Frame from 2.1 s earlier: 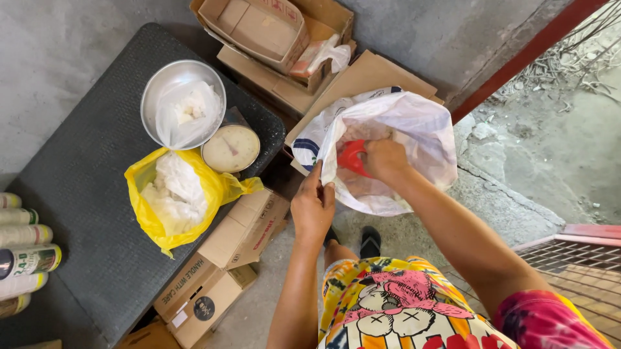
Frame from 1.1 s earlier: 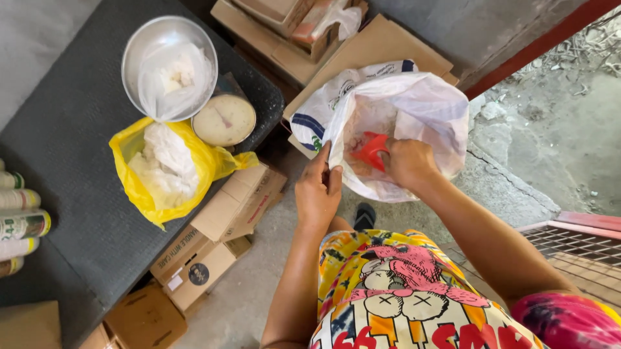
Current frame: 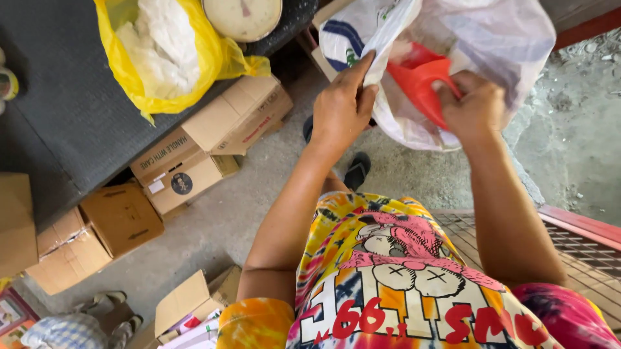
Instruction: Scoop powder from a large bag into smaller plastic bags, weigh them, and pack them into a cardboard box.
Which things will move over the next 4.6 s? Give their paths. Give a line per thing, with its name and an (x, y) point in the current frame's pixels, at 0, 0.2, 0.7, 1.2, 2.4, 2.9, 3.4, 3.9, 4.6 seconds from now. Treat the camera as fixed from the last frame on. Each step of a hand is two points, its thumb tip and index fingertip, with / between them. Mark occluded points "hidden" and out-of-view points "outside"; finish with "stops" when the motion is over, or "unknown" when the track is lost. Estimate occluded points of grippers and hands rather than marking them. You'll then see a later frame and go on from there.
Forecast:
red plastic scoop: (422, 80) (449, 90) (441, 66) outside outside outside (423, 78) (379, 54) (392, 81)
large white woven sack: (441, 58) (440, 61) (410, 49) (393, 46) (393, 46) (393, 46) (403, 66) (404, 63) (406, 58)
left hand: (373, 87)/(370, 52) (371, 86)/(365, 50) (345, 69)/(337, 30) outside outside outside (350, 60)/(349, 36) (341, 57)/(341, 34) (339, 55)/(341, 33)
right hand: (439, 88)/(447, 83) (477, 103)/(484, 100) (479, 81)/(485, 78) outside outside outside (439, 87)/(451, 81) (392, 58)/(400, 56) (404, 87)/(415, 87)

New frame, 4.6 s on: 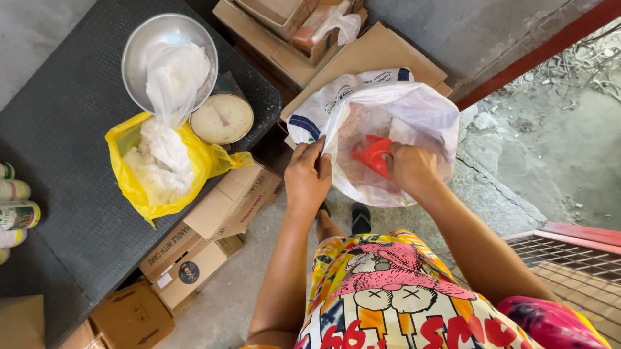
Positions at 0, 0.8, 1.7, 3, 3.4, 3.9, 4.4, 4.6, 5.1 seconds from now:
red plastic scoop: (374, 155) (361, 153) (399, 156) (142, 82) (122, 71) (105, 70) (112, 63) (110, 62) (222, 54)
small clear plastic bag of powder: (176, 78) (176, 78) (176, 78) (155, 71) (161, 82) (166, 82) (162, 79) (157, 80) (167, 74)
large white woven sack: (380, 138) (380, 136) (378, 136) (371, 127) stops
left hand: (326, 156)/(323, 139) (326, 156)/(325, 139) (333, 153)/(327, 138) (115, 103)/(102, 72) (109, 108)/(89, 72) (114, 106)/(90, 69) (109, 103)/(81, 66) (107, 100)/(78, 69) (88, 108)/(57, 90)
right hand: (385, 159)/(395, 156) (373, 154)/(382, 152) (424, 163)/(429, 152) (152, 77)/(162, 55) (132, 68)/(138, 60) (115, 64)/(122, 55) (123, 64)/(128, 49) (125, 62)/(128, 44) (248, 60)/(257, 63)

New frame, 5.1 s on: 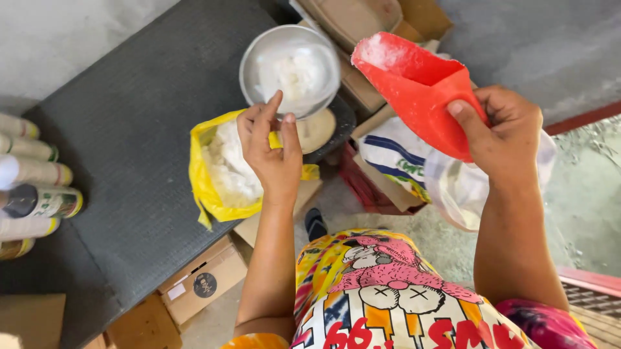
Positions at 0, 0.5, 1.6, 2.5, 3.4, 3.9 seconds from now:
red plastic scoop: (422, 92) (608, 214) (440, 183) (441, 199) (453, 188) (509, 213)
left hand: (289, 117)/(279, 96) (477, 191)/(469, 169) (474, 207)/(472, 197) (480, 216)/(479, 203) (477, 211)/(474, 198) (481, 206)/(473, 193)
right hand: (456, 104)/(459, 108) outside (445, 189)/(450, 186) (450, 207)/(456, 205) (463, 197)/(470, 194) (536, 220)/(536, 209)

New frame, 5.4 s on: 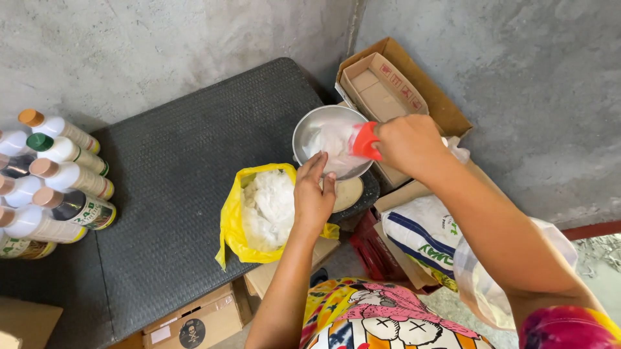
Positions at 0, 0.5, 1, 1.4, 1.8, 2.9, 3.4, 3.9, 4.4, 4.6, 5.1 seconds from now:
red plastic scoop: (364, 141) (398, 153) (577, 264) (586, 339) (480, 273) (467, 278) (488, 287) (479, 273) (569, 340) (577, 331) (498, 249)
large white woven sack: (471, 257) (471, 257) (471, 257) (468, 265) (473, 268) (480, 272) (479, 271) (481, 273) (481, 269) (485, 265) (484, 257)
left hand: (331, 174)/(325, 154) (340, 167)/(329, 142) (488, 273)/(475, 240) (485, 300)/(467, 274) (479, 297)/(470, 279) (482, 294)/(475, 277) (482, 293)/(475, 276) (486, 295)/(477, 278) (488, 294)/(474, 278) (480, 286)/(466, 269) (392, 177)/(375, 154)
right hand: (372, 148)/(376, 134) (422, 160)/(430, 151) (620, 280)/outside (610, 345)/(608, 329) (491, 273)/(495, 271) (474, 284)/(479, 285) (496, 292)/(502, 292) (487, 280)/(495, 279) outside/(595, 341) (615, 345)/(610, 331) (535, 258)/(532, 249)

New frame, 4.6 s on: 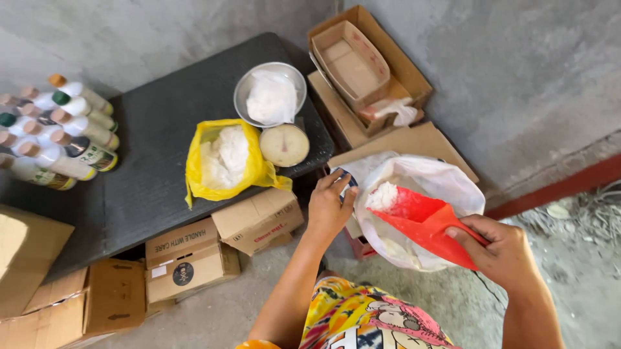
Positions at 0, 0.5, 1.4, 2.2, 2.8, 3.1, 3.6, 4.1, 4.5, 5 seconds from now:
red plastic scoop: (422, 221) (352, 146) (253, 73) (303, 109) (429, 222) (391, 208) (354, 172) hidden hidden hidden
small clear plastic bag of powder: (271, 98) (271, 98) (275, 91) (286, 94) (286, 94) (286, 94) (286, 94) (296, 99) (316, 103) (294, 100)
left hand: (354, 188)/(348, 177) (298, 104)/(284, 84) (244, 110)/(235, 90) (272, 133)/(258, 105) (365, 231)/(359, 202) (349, 224)/(344, 195) (259, 112)/(250, 84) (270, 75)/(272, 65) (262, 54)/(266, 43) (286, 95)/(272, 72)
right hand: (453, 233)/(455, 224) (380, 153)/(383, 148) (262, 74)/(271, 69) (320, 117)/(330, 117) (449, 225)/(457, 228) (404, 217)/(411, 202) (283, 123)/(289, 93) (279, 53)/(277, 44) (285, 92)/(281, 81) (267, 75)/(260, 65)

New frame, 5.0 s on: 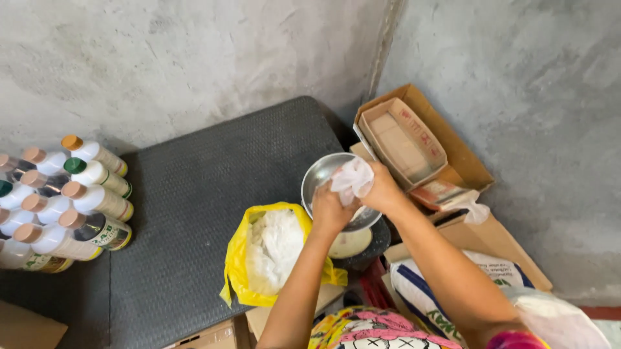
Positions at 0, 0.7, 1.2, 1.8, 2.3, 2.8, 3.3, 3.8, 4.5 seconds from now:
small clear plastic bag of powder: (350, 189) (342, 194) (356, 206) (362, 213) (364, 214) (365, 212) (390, 193) (353, 196) (349, 198)
left hand: (365, 207)/(348, 177) (360, 197)/(359, 181) (364, 198)/(357, 203) (364, 197)/(354, 204) (360, 196)/(357, 201) (364, 195)/(360, 190) (377, 185)/(383, 180) (346, 186)/(350, 183) (346, 187)/(347, 185)
right hand: (347, 187)/(340, 174) (356, 193)/(317, 179) (365, 196)/(360, 181) (375, 208)/(370, 203) (364, 203)/(358, 204) (389, 195)/(377, 197) (363, 200)/(354, 202) (362, 182)/(355, 189) (351, 192)/(353, 187)

